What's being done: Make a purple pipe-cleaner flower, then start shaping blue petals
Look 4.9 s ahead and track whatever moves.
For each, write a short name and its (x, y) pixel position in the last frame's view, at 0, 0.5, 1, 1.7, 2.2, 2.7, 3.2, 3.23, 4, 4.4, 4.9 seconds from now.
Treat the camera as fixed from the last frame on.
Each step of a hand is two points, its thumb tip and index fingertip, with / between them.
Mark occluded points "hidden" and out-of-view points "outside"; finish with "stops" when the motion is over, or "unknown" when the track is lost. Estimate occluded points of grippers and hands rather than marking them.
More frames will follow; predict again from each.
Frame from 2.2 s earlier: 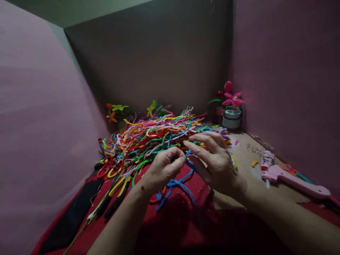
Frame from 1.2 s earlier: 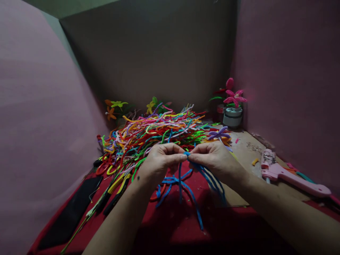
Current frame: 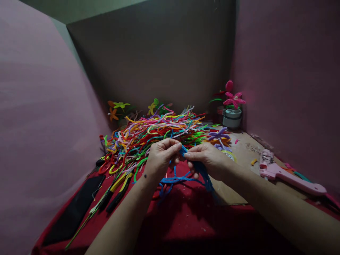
blue pipe-cleaner petal: (197, 165) (197, 169) (197, 167) (188, 159) (183, 158) (190, 146) (189, 145) (189, 145) (185, 150) (183, 156) (189, 162)
blue pipe-cleaner bundle: (171, 181) (171, 181) (171, 181) (171, 181) (171, 181) (169, 163) (168, 154) (169, 154) (174, 163) hidden hidden
red and yellow scissors: (155, 193) hidden hidden hidden hidden hidden (158, 181) (158, 181) (162, 185) stops
left hand: (182, 144)/(181, 147) (182, 145)/(181, 149) (184, 145)/(183, 149) (183, 146)/(184, 150) (179, 144)/(176, 153) unknown
right hand: (183, 156)/(186, 164) (185, 158)/(187, 168) (186, 159)/(187, 167) (186, 160)/(187, 170) (185, 164)/(186, 174) (191, 151)/(190, 159) (190, 153)/(190, 161) (190, 153)/(190, 161) (186, 157)/(187, 167) (185, 163)/(185, 173) (185, 159)/(185, 168)

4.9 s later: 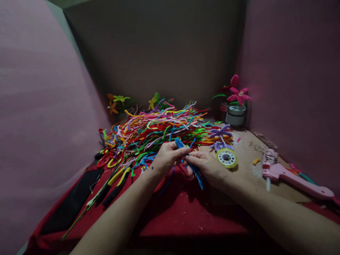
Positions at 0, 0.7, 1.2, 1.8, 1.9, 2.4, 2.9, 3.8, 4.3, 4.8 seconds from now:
blue pipe-cleaner petal: (188, 159) (188, 157) (186, 159) (183, 158) (183, 159) (184, 159) (185, 161) (181, 153) stops
left hand: (190, 148)/(185, 154) (185, 144)/(183, 149) (184, 145)/(181, 150) (180, 146)/(177, 154) (180, 145)/(176, 154) (180, 147)/(180, 149) (179, 145)/(178, 150) (183, 148)/(180, 154) (188, 153)/(181, 162) (184, 148)/(176, 156)

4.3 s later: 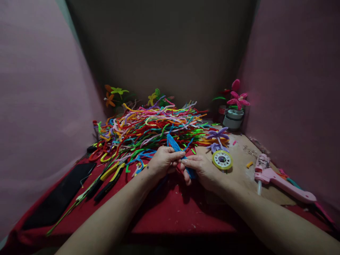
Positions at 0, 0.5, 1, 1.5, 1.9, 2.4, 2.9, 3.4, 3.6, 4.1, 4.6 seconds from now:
blue pipe-cleaner petal: (179, 152) (178, 152) (178, 156) (178, 156) (176, 150) (177, 152) (185, 168) (184, 168) (184, 166) (182, 156) (182, 157)
left hand: (187, 152)/(179, 161) (183, 147)/(174, 155) (172, 139)/(168, 146) (170, 139)/(168, 145) (188, 153)/(180, 162) (178, 145)/(174, 147) (183, 166)/(187, 169) (183, 167)/(182, 174) (182, 165)/(183, 169) (180, 158)/(180, 162) (181, 159)/(180, 164)
right hand: (182, 161)/(181, 169) (182, 160)/(181, 169) (181, 163)/(182, 172) (181, 162)/(181, 173) (183, 160)/(180, 169) (183, 160)/(182, 167) (185, 170)/(185, 176) (186, 173)/(188, 177) (187, 170)/(189, 175) (194, 154)/(188, 150) (185, 159)/(186, 161)

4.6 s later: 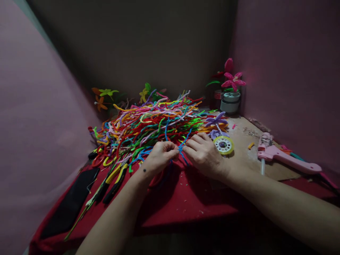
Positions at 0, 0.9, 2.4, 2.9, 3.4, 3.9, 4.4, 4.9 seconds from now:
blue pipe-cleaner petal: (181, 149) (180, 145) (184, 143) (184, 143) (186, 145) (188, 146) (183, 149) (179, 139)
left hand: (181, 152)/(180, 156) (178, 146)/(180, 147) (180, 144)/(182, 145) (179, 145)/(182, 145) (183, 148)/(185, 150) (186, 149)/(185, 153) (182, 150)/(184, 152) (182, 157)/(183, 161)
right hand: (184, 150)/(186, 152) (181, 148)/(184, 148) (185, 146)/(186, 144) (184, 145)/(185, 146) (185, 148)/(187, 150) (188, 150)/(190, 152) (186, 147)/(183, 150) (185, 161)/(190, 167)

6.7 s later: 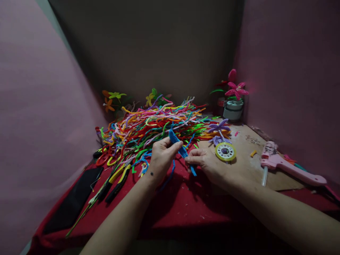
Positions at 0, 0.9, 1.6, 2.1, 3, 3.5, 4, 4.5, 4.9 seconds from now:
blue pipe-cleaner petal: (180, 147) (181, 144) (179, 138) (180, 139) (202, 144) (208, 152) stops
blue pipe-cleaner bundle: (146, 157) (146, 157) (146, 157) (146, 157) (146, 157) (146, 157) (146, 157) (170, 152) (170, 155)
left hand: (183, 143)/(180, 149) (176, 137)/(174, 144) (188, 148)/(183, 156) (190, 153)/(181, 160) (210, 153)/(203, 157) (177, 143)/(176, 144) (154, 145)/(158, 145) (163, 154)/(163, 156) (163, 164)/(161, 163)
right hand: (187, 161)/(192, 165) (187, 158)/(192, 164) (186, 157)/(188, 165) (188, 160)/(190, 170) (181, 208)/(199, 200) (183, 204)/(196, 202) (181, 176)/(179, 179) (183, 163)/(178, 160) (175, 177)/(169, 170)

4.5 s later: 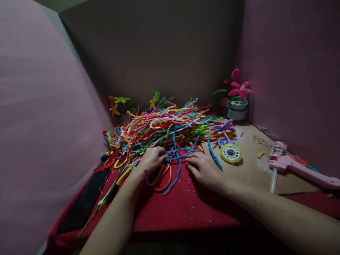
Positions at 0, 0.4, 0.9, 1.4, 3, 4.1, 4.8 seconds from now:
blue pipe-cleaner bundle: (174, 154) (175, 156) (172, 138) (185, 145) (192, 146) (193, 150) (193, 151)
left hand: (168, 156)/(168, 158) (168, 166)/(166, 165) (162, 148)/(164, 147) (178, 158)/(180, 160) unknown
right hand: (188, 165)/(183, 162) (181, 178)/(174, 172) (181, 167)/(176, 158) (184, 144)/(181, 144) (200, 130)/(196, 128) (193, 138)/(194, 136) (193, 138)/(195, 137)

